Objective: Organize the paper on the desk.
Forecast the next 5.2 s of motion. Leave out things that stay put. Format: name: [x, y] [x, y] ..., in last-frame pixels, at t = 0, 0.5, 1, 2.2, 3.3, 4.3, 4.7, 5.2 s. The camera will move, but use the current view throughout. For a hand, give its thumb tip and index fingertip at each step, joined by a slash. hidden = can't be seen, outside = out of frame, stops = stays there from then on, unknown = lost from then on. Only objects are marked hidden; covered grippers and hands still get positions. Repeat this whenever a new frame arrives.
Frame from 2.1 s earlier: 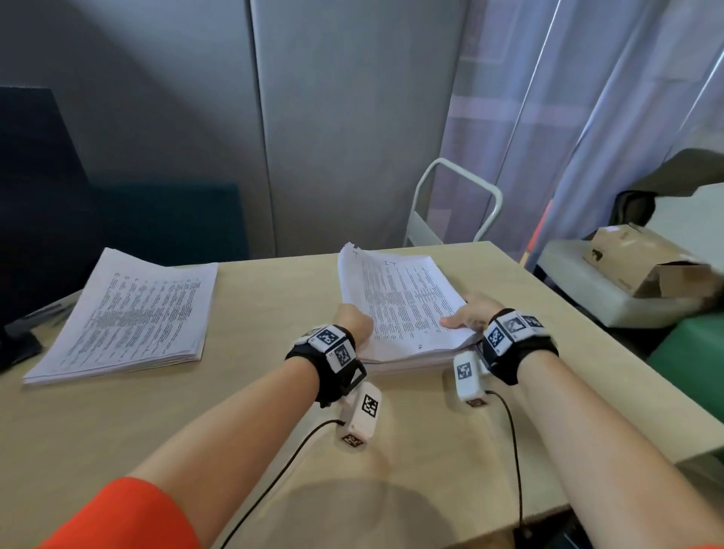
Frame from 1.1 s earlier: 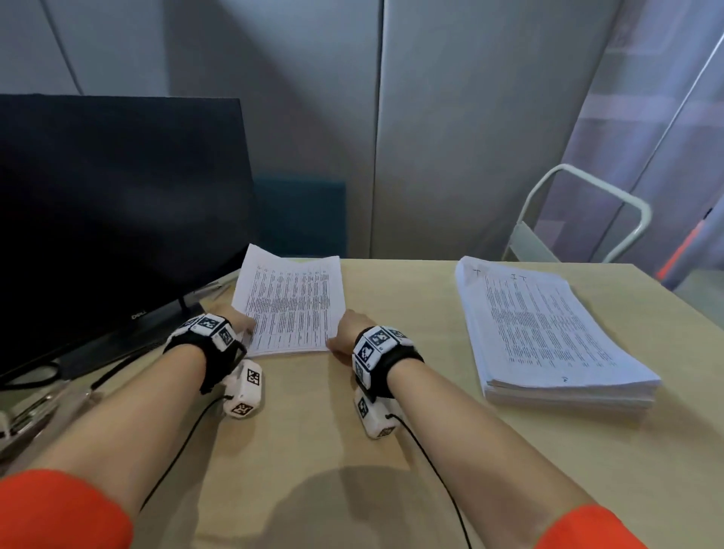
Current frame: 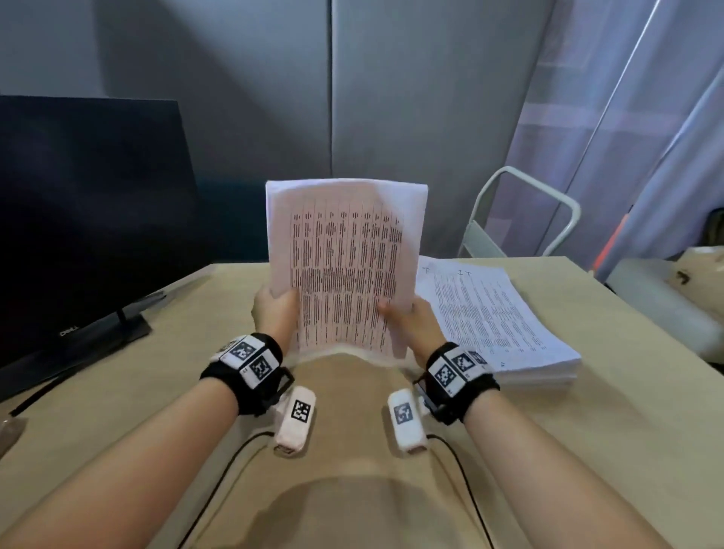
thick stack of printed paper: [493, 319] [493, 319] [479, 322] [319, 319] [313, 307] [305, 243] [318, 258] [300, 343]
thin stack of printed paper: [344, 267] [499, 301] hidden hidden hidden hidden hidden hidden
left hand: [292, 294]/[296, 287] [442, 308]/[434, 303] [453, 328]/[425, 327] [288, 309]/[277, 319] [268, 305]/[274, 287] [264, 252]/[246, 237] [274, 303]/[280, 287] [245, 351]/[255, 358]
right hand: [377, 302]/[379, 301] [540, 306]/[540, 304] [513, 334]/[529, 340] [358, 335]/[362, 349] [354, 316]/[349, 312] [342, 255]/[351, 240] [344, 290]/[352, 276] [339, 332]/[346, 339]

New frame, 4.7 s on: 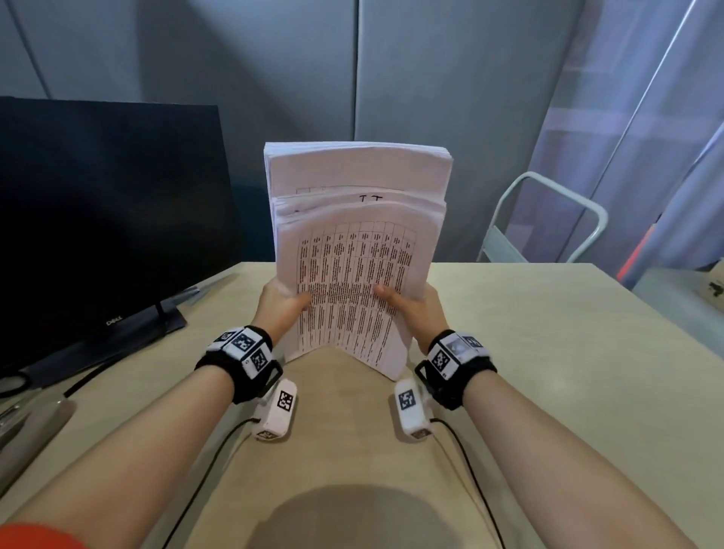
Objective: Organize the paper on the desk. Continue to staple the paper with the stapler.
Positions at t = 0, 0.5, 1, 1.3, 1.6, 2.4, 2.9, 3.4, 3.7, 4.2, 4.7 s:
thick stack of printed paper: [351, 258] [332, 341] [325, 332] [334, 333] [351, 356] [353, 383] [326, 391] [325, 392] [320, 391] [320, 392] [323, 403]
left hand: [307, 301]/[313, 286] [279, 346]/[288, 353] [304, 364]/[308, 353] [286, 371]/[288, 390] [347, 312]/[345, 260] [318, 348]/[305, 352] [309, 336]/[307, 350] [300, 325]/[311, 311] [304, 341]/[298, 292] [301, 334]/[283, 292] [296, 334]/[288, 288]
right hand: [376, 290]/[383, 277] [369, 331]/[374, 340] [363, 339]/[372, 338] [389, 322]/[398, 282] [389, 308]/[372, 268] [321, 255]/[323, 259] [310, 307]/[311, 286] [324, 309]/[321, 284] [323, 305]/[317, 281] [329, 292]/[323, 278] [279, 318]/[270, 307]

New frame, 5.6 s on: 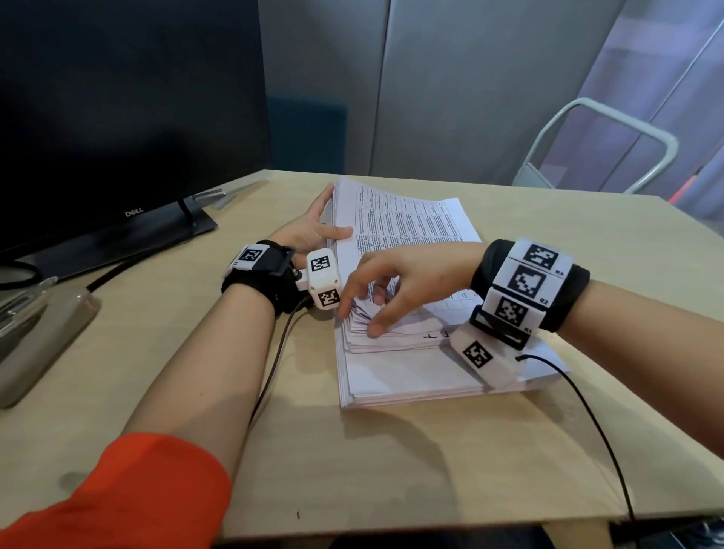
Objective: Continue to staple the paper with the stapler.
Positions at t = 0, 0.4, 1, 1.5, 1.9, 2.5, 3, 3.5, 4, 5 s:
thick stack of printed paper: [419, 308] [421, 308] [421, 318] [456, 324] stops
set of printed sheets: hidden hidden [421, 232] [461, 227] [506, 219] [613, 74] outside outside outside hidden
gray stapler: [45, 343] [45, 343] [45, 343] [45, 343] [45, 343] [45, 343] [92, 289] [149, 223] [221, 140] outside
left hand: [352, 237]/[336, 190] [351, 237]/[334, 188] [353, 236]/[334, 191] [348, 208]/[341, 234] [353, 223]/[365, 221] [341, 131]/[363, 120] outside/[140, 13] outside outside outside
right hand: [361, 335]/[335, 316] [363, 332]/[335, 314] [378, 300]/[370, 288] [413, 284]/[377, 261] [406, 270]/[392, 263] [500, 145]/[496, 121] [348, 137]/[352, 133] [78, 340]/[57, 311] [233, 119]/[236, 120] outside

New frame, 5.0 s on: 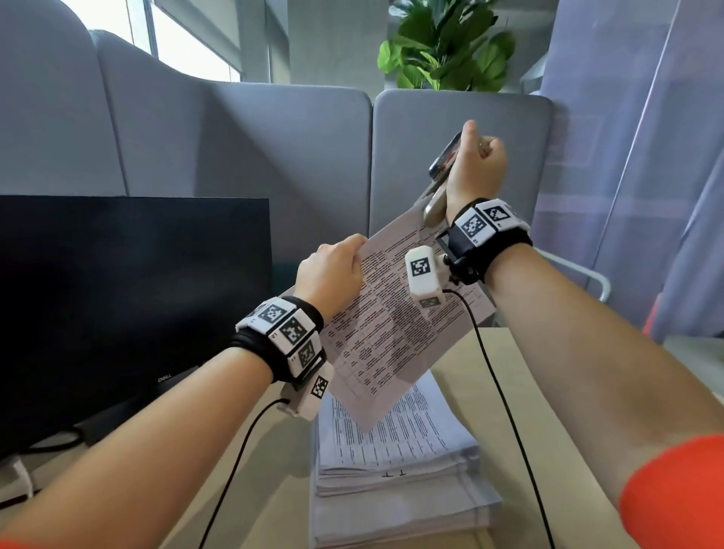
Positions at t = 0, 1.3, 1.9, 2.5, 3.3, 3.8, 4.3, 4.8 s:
set of printed sheets: [396, 317] [403, 342] [240, 438] [213, 455] stops
set of sheets marked ADMIN in red: [396, 428] [396, 428] [396, 428] [396, 428] [368, 398] stops
gray stapler: [446, 175] [436, 177] [479, 422] [514, 425] stops
left hand: [354, 251]/[368, 249] [392, 250]/[385, 231] [210, 377]/[213, 359] [326, 417]/[340, 402] [328, 399]/[318, 383] [338, 406]/[326, 395] [333, 415]/[336, 401] [325, 416]/[334, 402]
right hand: [471, 125]/[468, 149] [463, 121]/[456, 142] [451, 409]/[475, 409] [342, 483]/[333, 423] [351, 436]/[330, 410] [357, 437]/[314, 414] [352, 445]/[322, 418] [344, 450]/[315, 421]

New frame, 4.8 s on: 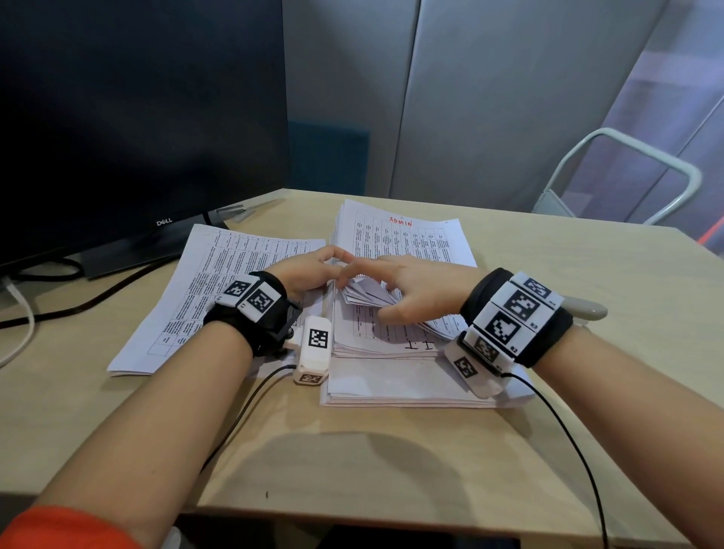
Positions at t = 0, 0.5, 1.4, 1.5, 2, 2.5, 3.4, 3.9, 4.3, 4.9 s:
set of sheets marked ADMIN in red: [405, 254] [400, 256] [399, 259] [397, 259] [399, 259] [440, 239] [503, 154] [499, 137] [527, 123] [660, 142]
gray stapler: [581, 309] [581, 309] [581, 309] [581, 309] [581, 309] [581, 309] [581, 309] [549, 306] [675, 128] outside
left hand: [343, 281]/[354, 268] [346, 274]/[355, 268] [350, 279]/[355, 265] [349, 279]/[354, 265] [349, 271]/[355, 264] [344, 198]/[337, 235] [375, 136]/[396, 130] [376, 120]/[393, 135] [407, 114]/[402, 143] [507, 81]/[499, 105]
right hand: [365, 314]/[333, 281] [367, 325]/[354, 284] [362, 308]/[327, 310] [361, 311]/[328, 309] [359, 305]/[359, 316] [416, 243]/[390, 219] [479, 164]/[478, 153] [519, 306]/[546, 296] [642, 98]/[659, 116] outside

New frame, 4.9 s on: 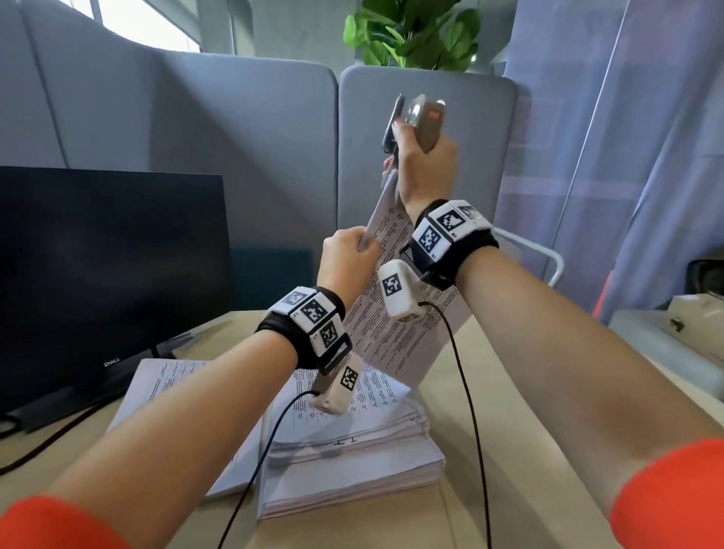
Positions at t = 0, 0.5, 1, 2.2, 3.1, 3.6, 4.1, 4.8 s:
set of sheets marked ADMIN in red: [402, 300] [376, 293] [196, 404] [176, 387] stops
set of printed sheets: [351, 402] [351, 402] [351, 402] [282, 396] [335, 297] [386, 296] [382, 301] [405, 298]
gray stapler: [414, 134] [429, 148] [431, 401] hidden [445, 404] [445, 404] [445, 404] [487, 175]
left hand: [367, 241]/[362, 258] [331, 244]/[342, 249] [147, 356]/[146, 361] [269, 348]/[267, 351] [286, 286]/[299, 272] [335, 264]/[351, 248] [337, 264]/[353, 254] [357, 264]/[372, 268]
right hand: [394, 121]/[388, 144] [422, 110]/[413, 140] [419, 389]/[425, 388] [307, 378]/[310, 392] [378, 300]/[376, 285] [410, 285]/[412, 271] [428, 358]/[445, 353] [467, 159]/[474, 161]

